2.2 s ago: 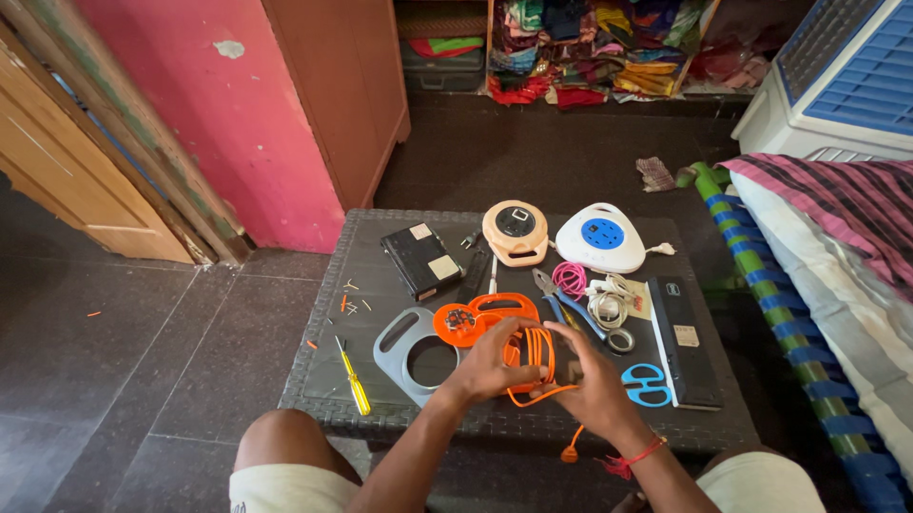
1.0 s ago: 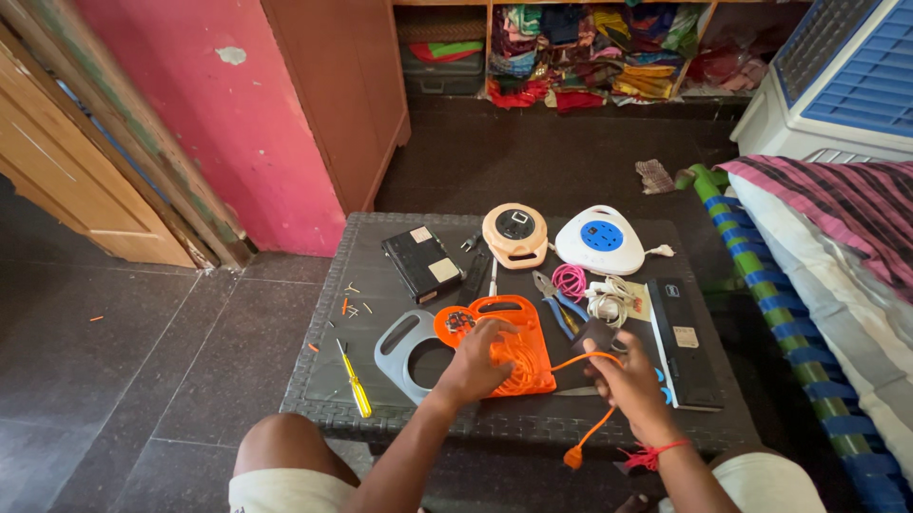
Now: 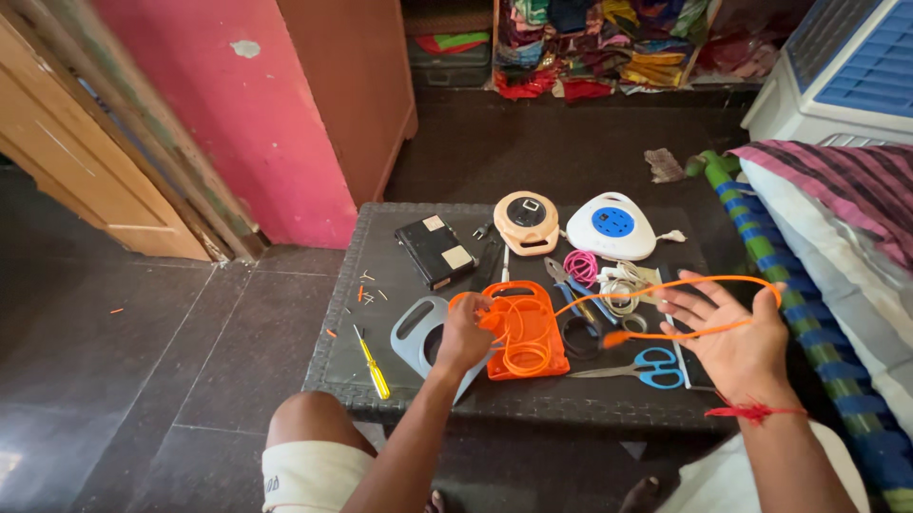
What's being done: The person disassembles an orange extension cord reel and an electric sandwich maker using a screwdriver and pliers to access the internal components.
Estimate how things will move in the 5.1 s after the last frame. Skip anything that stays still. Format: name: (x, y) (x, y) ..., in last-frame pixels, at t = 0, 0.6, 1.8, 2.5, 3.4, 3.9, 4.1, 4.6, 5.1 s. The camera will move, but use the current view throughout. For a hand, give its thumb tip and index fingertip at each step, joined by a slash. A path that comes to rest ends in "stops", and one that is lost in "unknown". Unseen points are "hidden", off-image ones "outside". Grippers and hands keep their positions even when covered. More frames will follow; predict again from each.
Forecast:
orange power cord with plug: (525, 339) (525, 347) (532, 334) (553, 335) (553, 335) (553, 335) (553, 335) (536, 354) (567, 343)
grey reel cover with round hole: (422, 339) (422, 339) (442, 341) (559, 328) (585, 286) (592, 288) (595, 267) (574, 266) (574, 266)
round orange socket disc: (464, 304) (464, 304) (464, 304) (464, 304) (480, 315) (507, 320) (530, 370) (568, 441) (532, 402)
left hand: (482, 330)/(488, 304) (504, 342)/(496, 324) (476, 389)/(461, 362) (529, 383)/(544, 345) (490, 326)/(465, 308) (504, 331)/(508, 303) (508, 387)/(542, 348) (523, 477)/(597, 446) (534, 415)/(544, 373)
right hand: (781, 278)/(678, 278) (639, 295)/(621, 296) (590, 361)/(591, 352) (575, 343)/(565, 358) (605, 314)/(596, 309) (582, 345)/(608, 320) (590, 327)/(596, 289) (545, 381)/(536, 341) (636, 269)/(587, 278)

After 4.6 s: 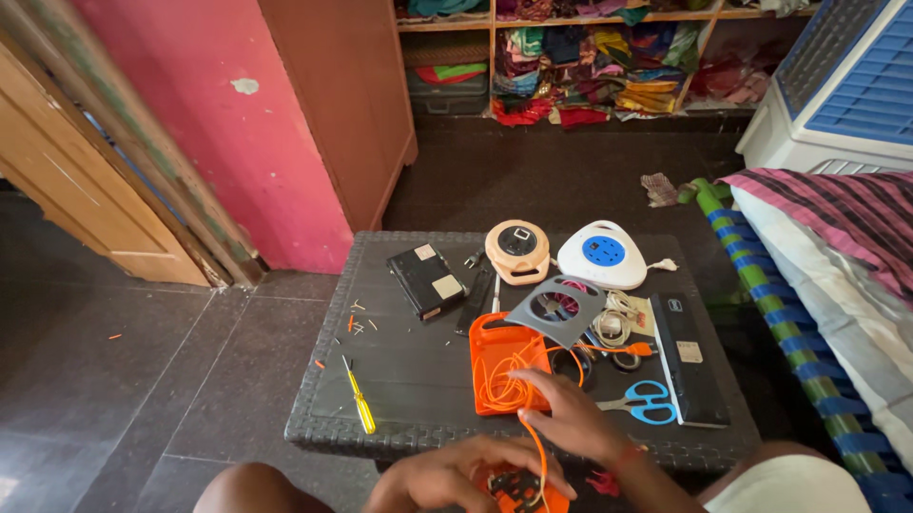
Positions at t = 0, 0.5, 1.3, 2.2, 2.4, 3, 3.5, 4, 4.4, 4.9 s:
orange power cord with plug: (511, 385) (538, 375) (542, 368) stops
round orange socket disc: (522, 487) (506, 436) (497, 389) (509, 390) (507, 391) (507, 391) (508, 393) (497, 384) (503, 395) (512, 396)
left hand: outside/(561, 488) (512, 448)/(522, 403) (516, 407)/(489, 348) (526, 392)/(507, 381) (524, 393)/(506, 377) (522, 392)/(506, 379) (521, 392)/(508, 377) (511, 383)/(497, 370) (516, 394)/(507, 383) (522, 396)/(514, 384)
right hand: (522, 412)/(513, 370) (609, 298)/(561, 306) (550, 419)/(551, 344) (536, 389)/(545, 385) (538, 387)/(545, 385) (540, 385)/(539, 382) (541, 393)/(541, 394) (528, 386)/(533, 382) (539, 393)/(536, 392) (545, 390)/(541, 387)

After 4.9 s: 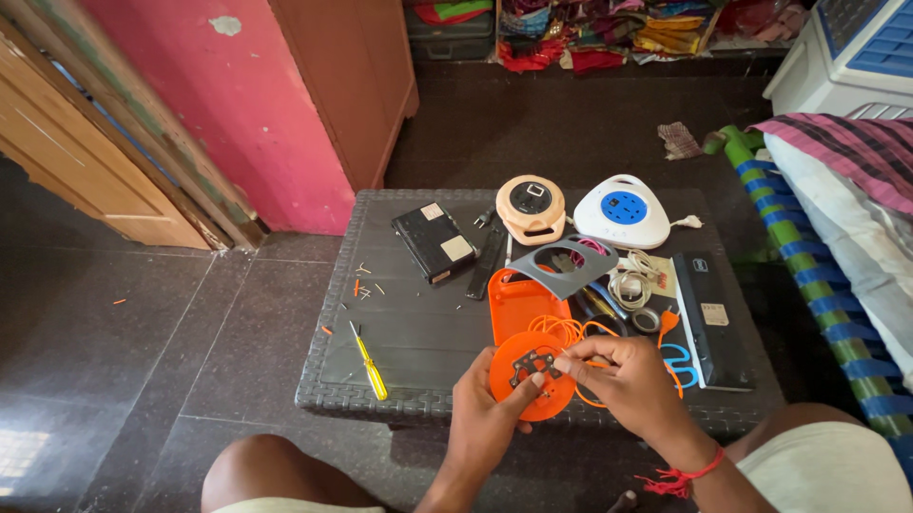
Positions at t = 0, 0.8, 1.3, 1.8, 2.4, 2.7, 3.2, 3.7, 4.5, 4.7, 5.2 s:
round orange socket disc: (532, 375) (532, 372) (538, 376) (498, 368) (500, 372) (509, 380) (517, 366) (521, 367) (497, 371) (491, 372) (509, 393)
amber-handled screwdriver: (601, 305) (601, 305) (601, 305) (601, 305) (601, 305) (596, 300) (590, 292) (696, 307) (756, 345) (719, 344) (569, 381)
left hand: (540, 373)/(531, 359) (531, 370)/(522, 354) (536, 376)/(529, 357) (497, 365)/(492, 350) (480, 382)/(488, 362) (498, 385)/(505, 365) (501, 375)/(509, 355) (505, 375)/(513, 357) (479, 378)/(489, 367) (472, 376)/(482, 368) (477, 389)/(505, 367)
right hand: (564, 365)/(559, 361) (578, 355)/(570, 357) (577, 369)/(574, 364) (580, 357)/(577, 352) (622, 290)/(611, 283) (597, 296)/(600, 295) (615, 293)/(614, 286) (681, 334)/(695, 318) (680, 345)/(703, 333) (661, 344)/(683, 327) (601, 351)/(591, 339)

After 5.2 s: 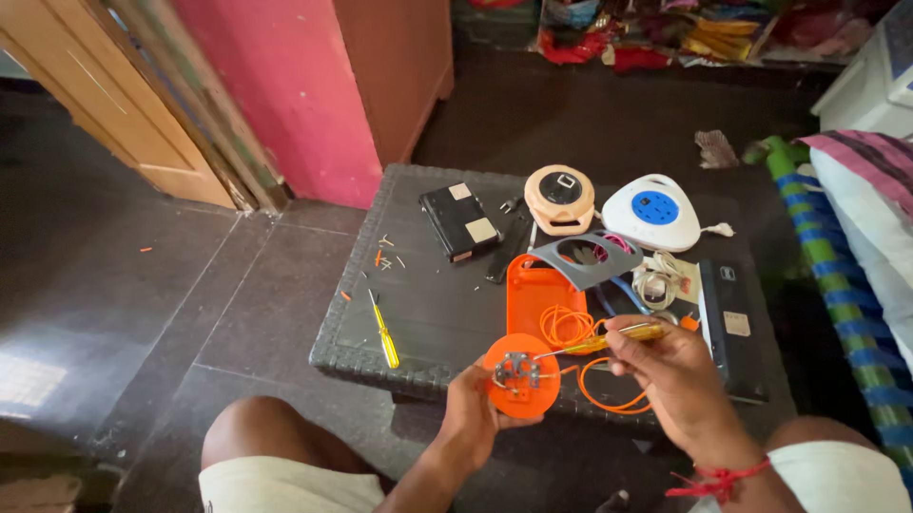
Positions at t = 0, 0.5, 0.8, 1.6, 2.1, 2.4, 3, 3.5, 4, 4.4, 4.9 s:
round orange socket disc: (519, 375) (528, 376) (537, 377) (539, 377) (537, 378) (532, 378) stops
amber-handled screwdriver: (606, 341) (513, 323) (520, 326) (529, 320) (517, 328) (522, 335) (486, 328) (479, 328) (546, 312) (576, 314) (577, 331)
left hand: (488, 366)/(518, 349) (532, 378)/(522, 360) (529, 380)/(531, 357) (532, 374)/(533, 355) (533, 374)/(532, 355) (528, 376)/(524, 357) (530, 374)/(523, 355) (531, 372)/(526, 350) (546, 371)/(539, 349) stops
right hand: (619, 343)/(610, 330) (621, 338)/(613, 327) (595, 355)/(606, 334) (589, 355)/(603, 335) (582, 358)/(597, 337) (570, 358)/(578, 344) (577, 350)/(586, 314) (588, 347)/(581, 315) (615, 354)/(622, 327) (597, 365)/(614, 334) (609, 366)/(624, 339)

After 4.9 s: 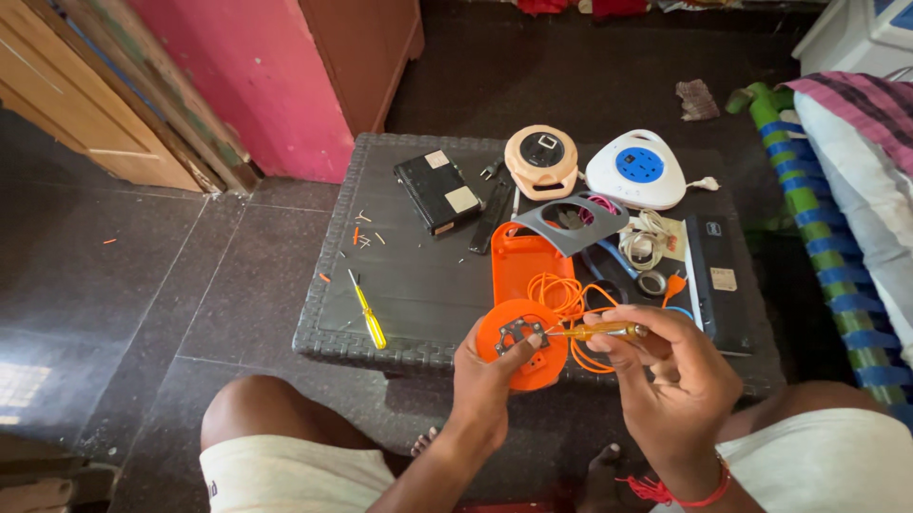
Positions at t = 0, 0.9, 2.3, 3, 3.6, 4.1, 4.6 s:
amber-handled screwdriver: (593, 331) (596, 329) (568, 337) (582, 333) (583, 335) (590, 335) (591, 334)
left hand: (538, 338)/(529, 312) (532, 337)/(518, 314) (525, 338)/(513, 321) stops
right hand: (606, 335)/(621, 304) (605, 331)/(638, 311) (588, 343)/(588, 315) (599, 338)/(605, 310) (597, 340)/(603, 314) (604, 340)/(621, 308) (606, 335)/(620, 304)

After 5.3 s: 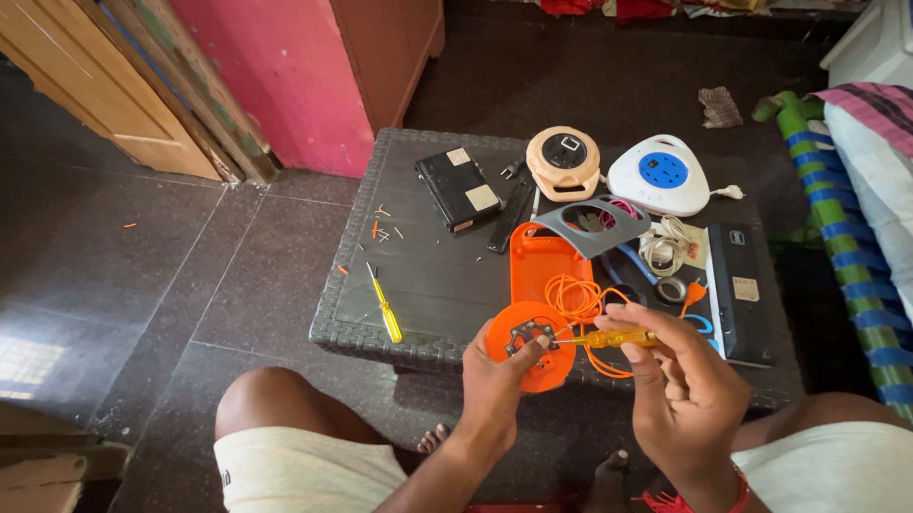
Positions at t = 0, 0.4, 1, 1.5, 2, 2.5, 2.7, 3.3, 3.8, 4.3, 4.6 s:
round orange socket disc: (531, 346) (531, 347) (528, 348) (530, 349) (536, 351) (538, 350) (540, 348) (541, 346) (535, 344) (542, 348) (548, 352)
amber-handled screwdriver: (608, 339) (605, 337) (597, 337) (607, 342) (636, 329) (636, 356) (633, 359) (628, 352) (615, 367) (634, 349) (638, 347)
left hand: (544, 339)/(537, 318) (544, 341)/(539, 320) (542, 340)/(534, 321) (544, 344)/(537, 325) (550, 347)/(541, 325) (557, 348)/(547, 330) (555, 345)/(547, 328) (555, 347)/(547, 332) (547, 341)/(539, 322) (551, 345)/(548, 327) (562, 350)/(556, 331)
right hand: (631, 341)/(631, 308) (627, 339)/(628, 305) (623, 352)/(625, 309) (635, 349)/(630, 305) (623, 332)/(621, 307) (593, 354)/(598, 334) (591, 354)/(591, 342) (589, 343)/(585, 343) (576, 365)/(571, 362) (603, 339)/(596, 338) (605, 339)/(596, 337)

